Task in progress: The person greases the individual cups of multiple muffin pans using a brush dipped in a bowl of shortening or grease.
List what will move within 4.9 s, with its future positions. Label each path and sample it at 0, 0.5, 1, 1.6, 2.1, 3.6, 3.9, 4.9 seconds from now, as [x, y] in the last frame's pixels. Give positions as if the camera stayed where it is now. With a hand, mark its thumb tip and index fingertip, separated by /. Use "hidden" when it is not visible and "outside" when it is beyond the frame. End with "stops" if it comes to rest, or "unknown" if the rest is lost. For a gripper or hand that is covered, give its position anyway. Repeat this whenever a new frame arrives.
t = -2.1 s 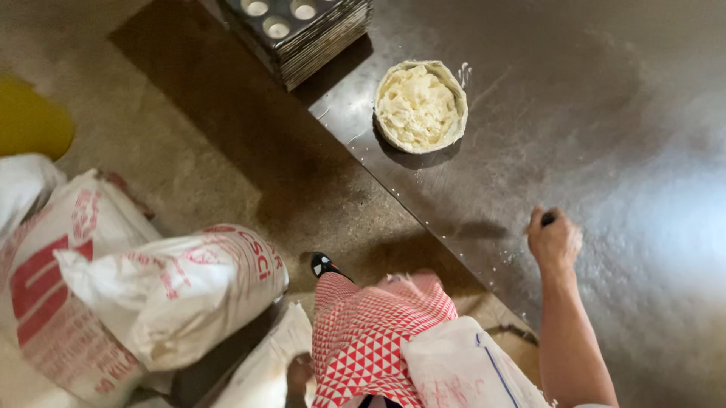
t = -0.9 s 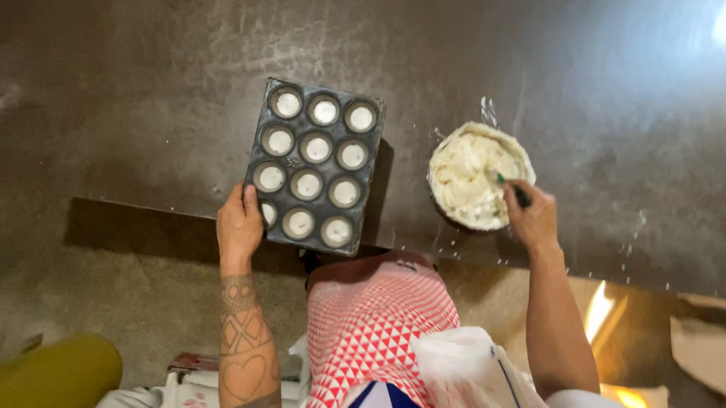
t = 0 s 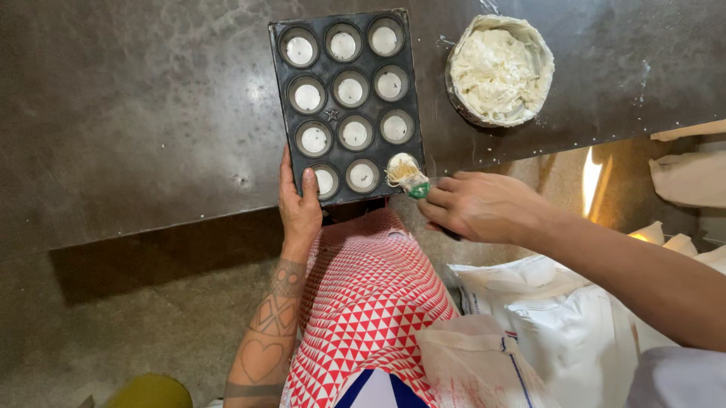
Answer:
green-handled pastry brush: [422, 193] [450, 162] [575, 117] [553, 109] [398, 184] [530, 129] [353, 195] [532, 127]
left hand: [310, 168]/[288, 144] [352, 203]/[296, 150] [359, 201]/[299, 151] [344, 199]/[287, 147] [351, 192]/[293, 139] [339, 197]/[281, 144] [340, 201]/[281, 146] [342, 202]/[274, 149]
right hand: [441, 222]/[431, 205] [468, 142]/[450, 159] [588, 109]/[574, 114] [554, 99]/[547, 106] [423, 212]/[402, 196] [528, 134]/[522, 124] [392, 212]/[358, 207] [549, 118]/[529, 120]

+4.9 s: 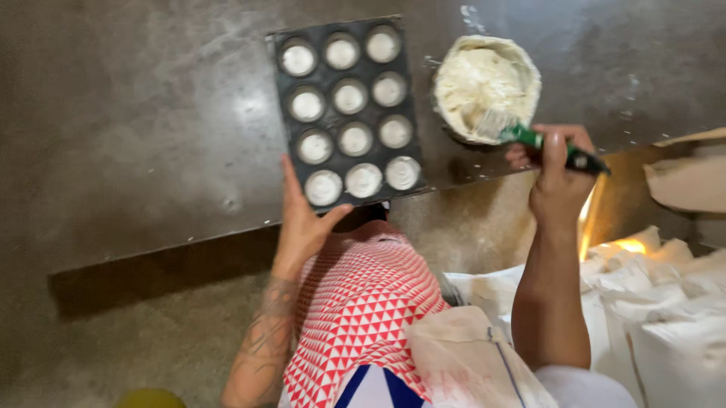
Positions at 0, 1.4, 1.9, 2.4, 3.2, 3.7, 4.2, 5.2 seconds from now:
green-handled pastry brush: [535, 139] [421, 121] [567, 115] [547, 125] [377, 122] [559, 107] [559, 110] [348, 133]
right hand: [552, 131]/[532, 132] [430, 103]/[421, 120] [581, 104]/[565, 109] [544, 124]/[535, 128] [378, 99]/[376, 119] [569, 97]/[552, 98] [557, 105]/[548, 110] [351, 111]/[346, 129]

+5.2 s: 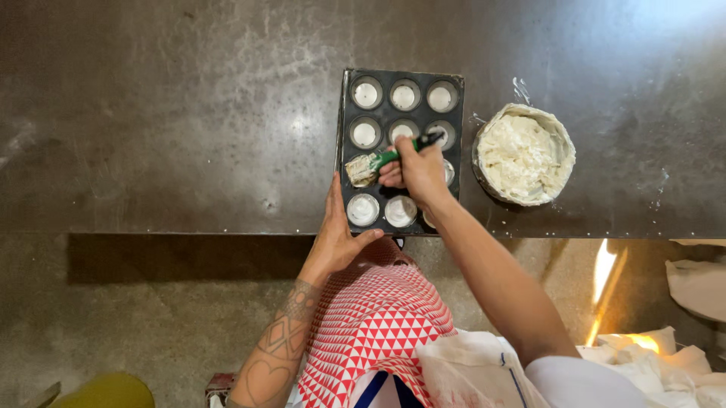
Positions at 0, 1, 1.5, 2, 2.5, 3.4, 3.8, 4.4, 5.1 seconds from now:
green-handled pastry brush: [390, 156] [568, 176] [455, 138] [484, 148] [552, 172] [434, 154] [416, 115] [569, 172] [404, 150]
right hand: [398, 137]/[388, 152] [572, 173]/[567, 168] [449, 138]/[454, 136] [521, 142]/[496, 141] [554, 166]/[552, 170] [466, 181]/[438, 160] [412, 101]/[418, 117] [573, 161]/[565, 166] [450, 177]/[405, 160]

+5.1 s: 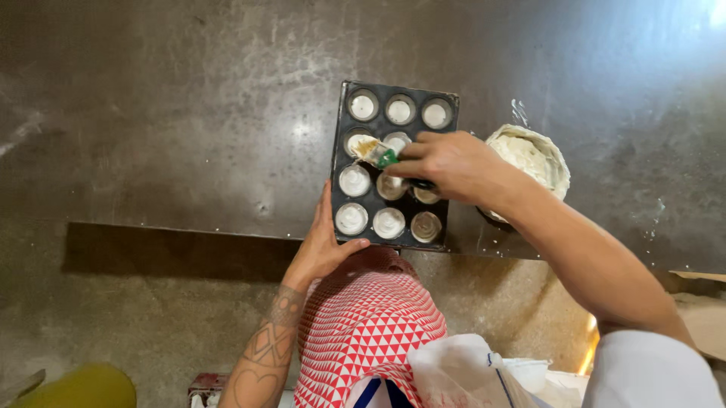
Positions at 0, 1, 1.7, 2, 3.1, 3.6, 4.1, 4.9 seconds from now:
green-handled pastry brush: [388, 159] [567, 192] [458, 126] [445, 100] [528, 166] [402, 101] [437, 125] [461, 151]
right hand: [433, 187]/[389, 169] [579, 188]/[566, 188] [465, 146]/[454, 131] [440, 92]/[446, 102] [533, 178]/[531, 167] [398, 108]/[403, 105] [477, 121]/[449, 121] [470, 178]/[464, 156]

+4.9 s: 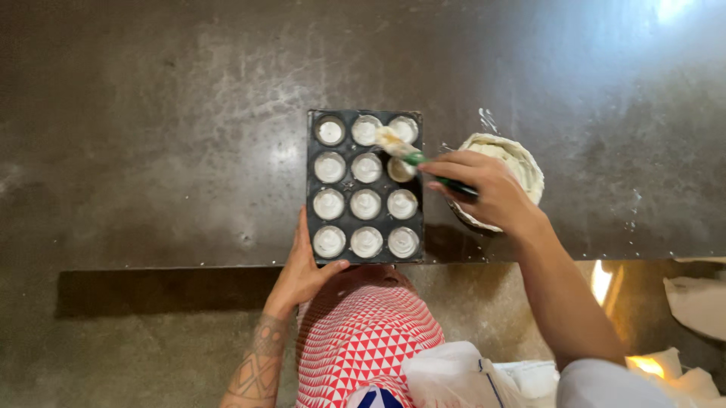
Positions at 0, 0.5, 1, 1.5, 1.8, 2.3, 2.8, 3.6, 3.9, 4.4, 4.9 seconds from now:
green-handled pastry brush: [422, 163] [337, 111] [397, 142] [420, 220] [427, 220] [563, 243] [541, 190] [483, 245] [420, 235] [445, 223] [572, 200]
dark twelve-cup muffin pan: [365, 186] [365, 186] [365, 186] [373, 180] [355, 182] [213, 170] [203, 168] stops
left hand: [347, 265]/[299, 207] [355, 266]/[306, 207] [351, 263]/[303, 202] [331, 246]/[310, 225] [302, 245]/[294, 225] [175, 238]/[168, 222] [283, 238]/[250, 207] [364, 247]/[314, 188] [359, 245]/[308, 187] [361, 243]/[311, 187] [348, 246]/[301, 188]
right hand: [434, 188]/[425, 168] [330, 102]/[344, 111] [424, 152]/[404, 145] [450, 224]/[427, 216] [463, 228]/[435, 217] [588, 234]/[567, 234] [545, 177]/[541, 185] [494, 268]/[489, 244] [428, 258]/[424, 243] [462, 213]/[444, 218] [576, 191]/[568, 198]

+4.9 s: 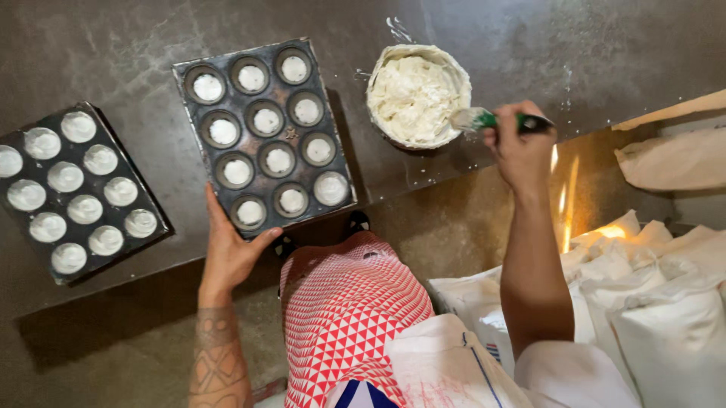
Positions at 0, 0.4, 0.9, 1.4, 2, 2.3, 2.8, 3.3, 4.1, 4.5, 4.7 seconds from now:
green-handled pastry brush: [499, 120] [460, 129] [302, 209] [330, 181] [451, 109] [410, 145] [252, 216] [356, 178] [464, 120] [354, 164] [336, 160]
left hand: [280, 230]/[204, 181] [280, 230]/[209, 176] [284, 225]/[208, 175] [286, 224]/[210, 176] [285, 226]/[211, 177] [291, 224]/[220, 171] [283, 225]/[215, 174] [287, 219]/[218, 166] [284, 231]/[203, 177] [292, 228]/[212, 175] [291, 227]/[212, 175]
right hand: [500, 110]/[495, 119] [458, 127]/[455, 129] [319, 232]/[313, 222] [349, 163]/[332, 173] [448, 97]/[451, 103] [418, 155]/[411, 144] [254, 225]/[251, 216] [391, 175]/[370, 170] [474, 112]/[464, 116] [391, 180]/[349, 171] [345, 181]/[335, 165]

